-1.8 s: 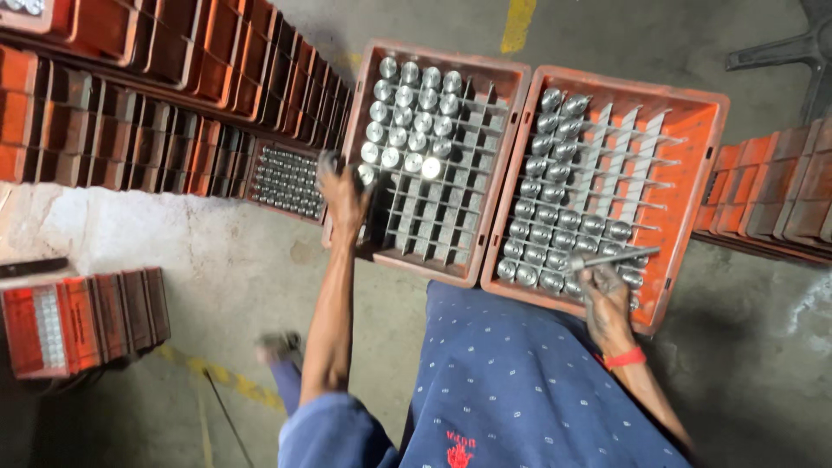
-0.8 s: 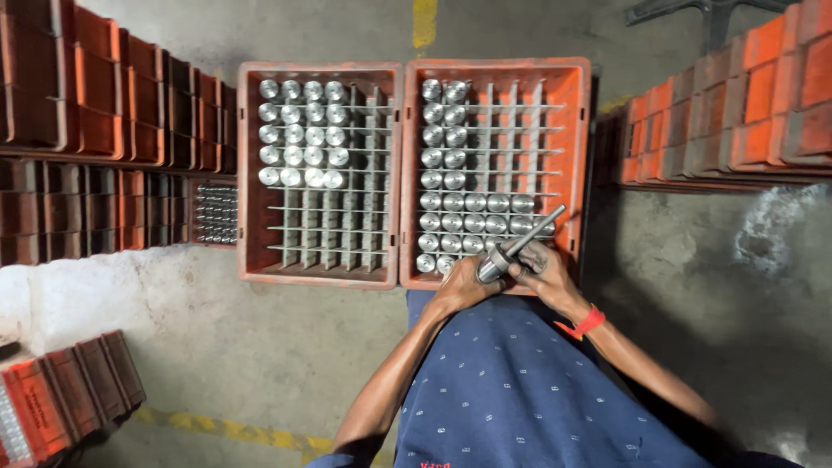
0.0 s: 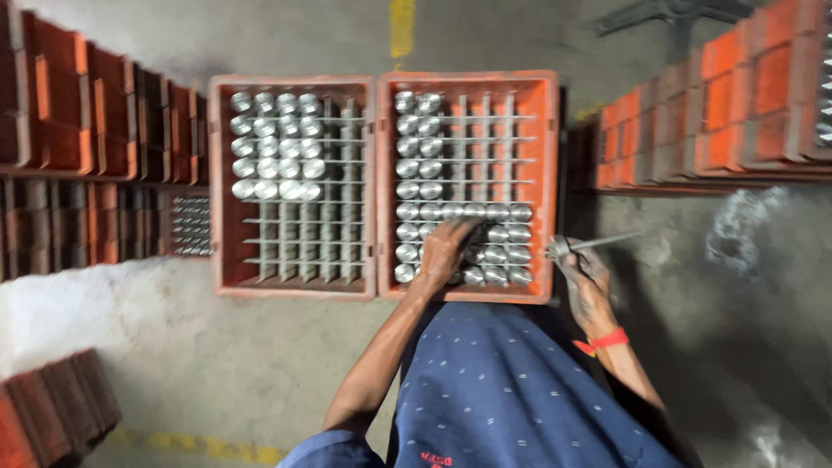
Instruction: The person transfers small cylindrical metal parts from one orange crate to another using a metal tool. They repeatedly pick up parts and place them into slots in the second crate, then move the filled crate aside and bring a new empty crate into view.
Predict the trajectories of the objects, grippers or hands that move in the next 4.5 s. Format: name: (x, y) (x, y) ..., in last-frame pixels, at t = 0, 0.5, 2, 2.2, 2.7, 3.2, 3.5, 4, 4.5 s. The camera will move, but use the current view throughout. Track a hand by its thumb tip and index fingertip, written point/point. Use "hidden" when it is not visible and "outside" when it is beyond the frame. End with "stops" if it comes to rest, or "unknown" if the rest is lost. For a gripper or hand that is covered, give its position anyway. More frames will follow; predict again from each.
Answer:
metal pin gauge tool with long handle: (585, 244) (531, 239) (556, 230) (552, 239) (524, 242) (482, 234) (484, 243) (561, 219) (556, 239)
shiny metal cylinder: (309, 191) (316, 189) (451, 189) stops
shiny metal cylinder: (290, 190) (290, 190) (290, 190) (290, 190) (294, 190) (394, 240) (439, 273) (459, 223) (476, 188)
left hand: (463, 241)/(475, 216) (336, 192)/(315, 168) (432, 209)/(450, 180) (390, 219)/(395, 191) (322, 193)/(299, 174) (424, 242)/(414, 236) (460, 282)/(454, 262) (471, 235)/(454, 204) (402, 224)/(406, 193)
right hand: (561, 258)/(563, 241) (509, 261)/(509, 242) (533, 246)/(531, 234) (527, 255)/(528, 244) (501, 258)/(500, 243) (464, 257)/(465, 237) (465, 273)/(465, 247) (534, 231)/(535, 219) (531, 254)/(531, 242)

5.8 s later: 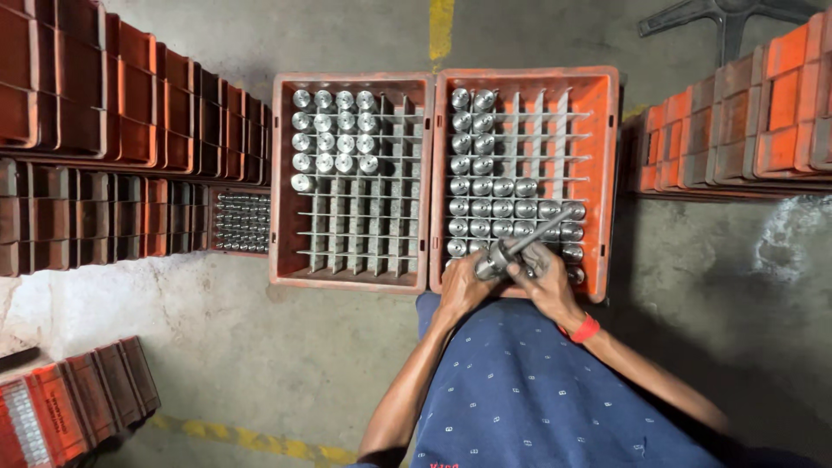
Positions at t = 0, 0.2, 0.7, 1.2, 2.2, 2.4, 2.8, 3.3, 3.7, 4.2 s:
metal pin gauge tool with long handle: (525, 239) (536, 247) (608, 230) (599, 247) (524, 240) (536, 257) (641, 223) (620, 242) (576, 235) (536, 229)
shiny metal cylinder: (487, 268) (505, 274) (546, 190) stops
shiny metal cylinder: (302, 183) (302, 183) (302, 183) (302, 183) (483, 271) (499, 280) (540, 204) (575, 186) stops
shiny metal cylinder: (368, 164) (368, 164) (368, 164) (368, 164) (368, 164) (368, 164) (368, 164) (368, 164) (372, 159) (411, 214)
left hand: (501, 277)/(494, 254) (520, 292)/(512, 271) (517, 210)/(542, 182) (335, 184)/(312, 169) (494, 278)/(487, 263) (512, 293)/(505, 278) (533, 221)/(525, 190) (477, 201)/(473, 188) (392, 156)/(368, 140) (447, 214)/(433, 226)
right hand: (507, 268)/(507, 243) (520, 279)/(516, 255) (582, 241)/(583, 228) (576, 262)/(577, 244) (506, 267)/(505, 246) (517, 283)/(515, 260) (612, 233)/(611, 218) (591, 255)/(592, 238) (548, 249)/(547, 234) (508, 253)/(510, 235)

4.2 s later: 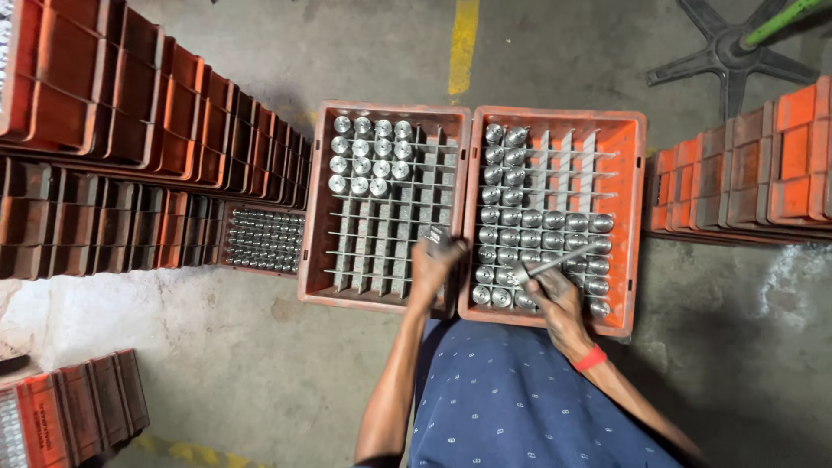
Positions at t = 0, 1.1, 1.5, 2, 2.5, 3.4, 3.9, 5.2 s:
metal pin gauge tool with long handle: (553, 263) (618, 268) (607, 288) (570, 283) (538, 259) (618, 262) (605, 281) (561, 269)
shiny metal cylinder: (437, 242) (528, 201) stops
shiny metal cylinder: (378, 187) (378, 187) (378, 187) (365, 201) (492, 288) (546, 204) stops
shiny metal cylinder: (359, 186) (359, 186) (359, 186) (359, 186) (359, 186) (359, 186) (356, 191) (528, 299)
left hand: (466, 244)/(452, 254) (492, 214)/(521, 188) (392, 222)/(380, 191) (382, 205)/(358, 188) (500, 299)/(493, 280) (518, 221)/(540, 196) (367, 198)/(345, 183) (534, 318)/(521, 292)
right hand: (524, 285)/(526, 268) (591, 278)/(590, 263) (581, 299)/(583, 282) (545, 295)/(545, 280) (517, 287)/(516, 265) (591, 274)/(592, 260) (580, 296)/(580, 280) (546, 295)/(542, 277)

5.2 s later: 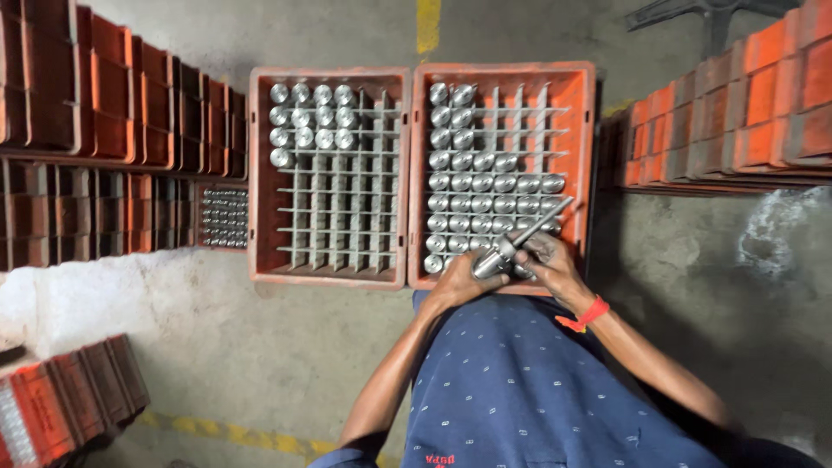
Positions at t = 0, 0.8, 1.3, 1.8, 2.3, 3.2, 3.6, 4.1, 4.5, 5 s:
metal pin gauge tool with long handle: (530, 230) (592, 239) (562, 240) (509, 217) (538, 231) (595, 239) (567, 242) (519, 216) (530, 226) (534, 230)
shiny metal cylinder: (489, 264) (530, 159) stops
shiny metal cylinder: (279, 157) (279, 157) (282, 161) (436, 240) (492, 261) (555, 157) stops
shiny metal cylinder: (345, 139) (345, 139) (345, 139) (345, 139) (345, 139) (345, 139) (339, 139) (453, 241) (475, 253) (493, 255)
left hand: (503, 281)/(492, 256) (396, 173)/(387, 157) (301, 153)/(284, 143) (459, 246)/(446, 229) (505, 279)/(494, 256) (367, 149)/(341, 128) (367, 141)/(339, 125) (471, 247)/(462, 232) (475, 265)/(472, 243) (502, 271)/(487, 248)
right hand: (516, 257)/(512, 240) (565, 251)/(565, 239) (538, 256)/(538, 239) (486, 244)/(487, 224) (523, 255)/(519, 238) (568, 250)/(567, 236) (542, 254)/(544, 238) (493, 241)/(495, 223) (505, 249)/(506, 232) (516, 252)/(515, 234)

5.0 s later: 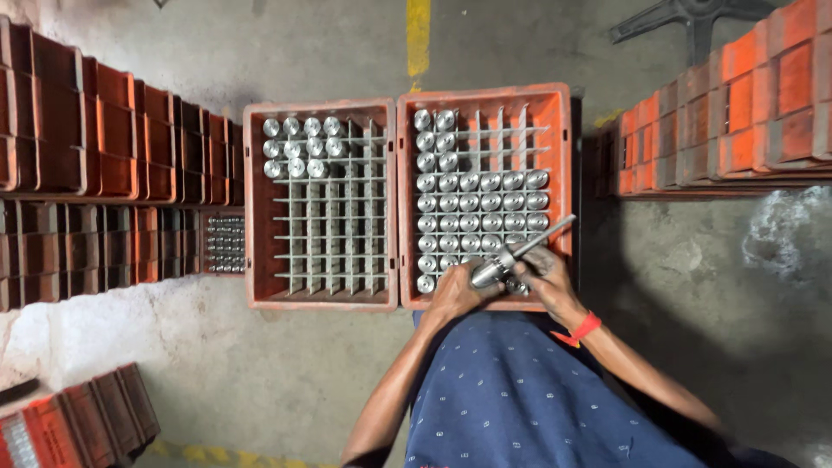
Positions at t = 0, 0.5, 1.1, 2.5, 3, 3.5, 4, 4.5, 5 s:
metal pin gauge tool with long handle: (529, 244) (575, 242) (559, 250) (588, 217) (575, 244) (553, 249) (515, 238) (516, 234) (534, 243)
shiny metal cylinder: (486, 273) (466, 158) stops
shiny metal cylinder: (316, 168) (316, 168) (323, 167) (467, 195) (489, 157) stops
shiny metal cylinder: (296, 168) (296, 168) (296, 168) (296, 168) (296, 168) (306, 165) (384, 245) (459, 275) (490, 276)
left hand: (499, 287)/(484, 264) (449, 174)/(469, 146) (346, 180)/(323, 148) (484, 202)/(462, 180) (444, 171)/(441, 157) (328, 159)/(306, 153) (429, 246)/(424, 247) (478, 281)/(464, 260) (506, 293)/(493, 269)
right hand: (513, 267)/(511, 248) (550, 256)/(549, 241) (534, 265)/(534, 249) (563, 232)/(564, 219) (548, 259)/(547, 244) (529, 264)/(530, 249) (495, 262)/(495, 247) (496, 264)/(495, 242) (521, 267)/(515, 249)

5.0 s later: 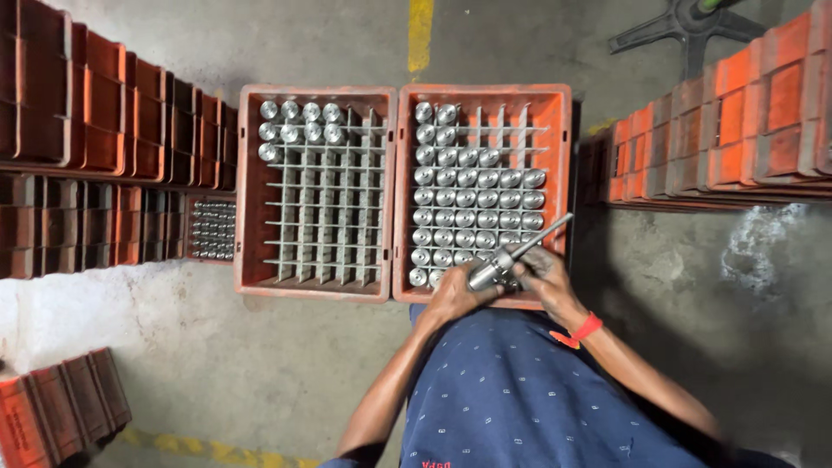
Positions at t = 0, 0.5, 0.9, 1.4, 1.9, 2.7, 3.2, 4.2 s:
metal pin gauge tool with long handle: (526, 244) (582, 240) (580, 254) (552, 258) (499, 226) (601, 223) (585, 249) (511, 238)
shiny metal cylinder: (484, 274) (512, 155) (516, 155) (516, 155) (516, 155) (516, 155) hidden hidden
shiny metal cylinder: (268, 152) (268, 152) (268, 152) (269, 156) (421, 240) (494, 198) hidden hidden
shiny metal cylinder: (333, 134) (333, 134) (333, 134) (333, 134) (333, 134) (333, 134) (333, 134) (413, 223)
left hand: (497, 293)/(484, 268) (499, 167)/(516, 142) (343, 160)/(310, 144) (296, 153)/(279, 141) (442, 249)/(428, 230) (505, 211)/(488, 186) (459, 165)/(453, 157) (441, 223)/(424, 224)
right hand: (512, 268)/(508, 250) (558, 248)/(556, 235) (554, 264)/(554, 250) (527, 268)/(528, 256) (475, 253)/(478, 229) (573, 233)/(572, 219) (558, 259)/(557, 244) (486, 259)/(488, 242)

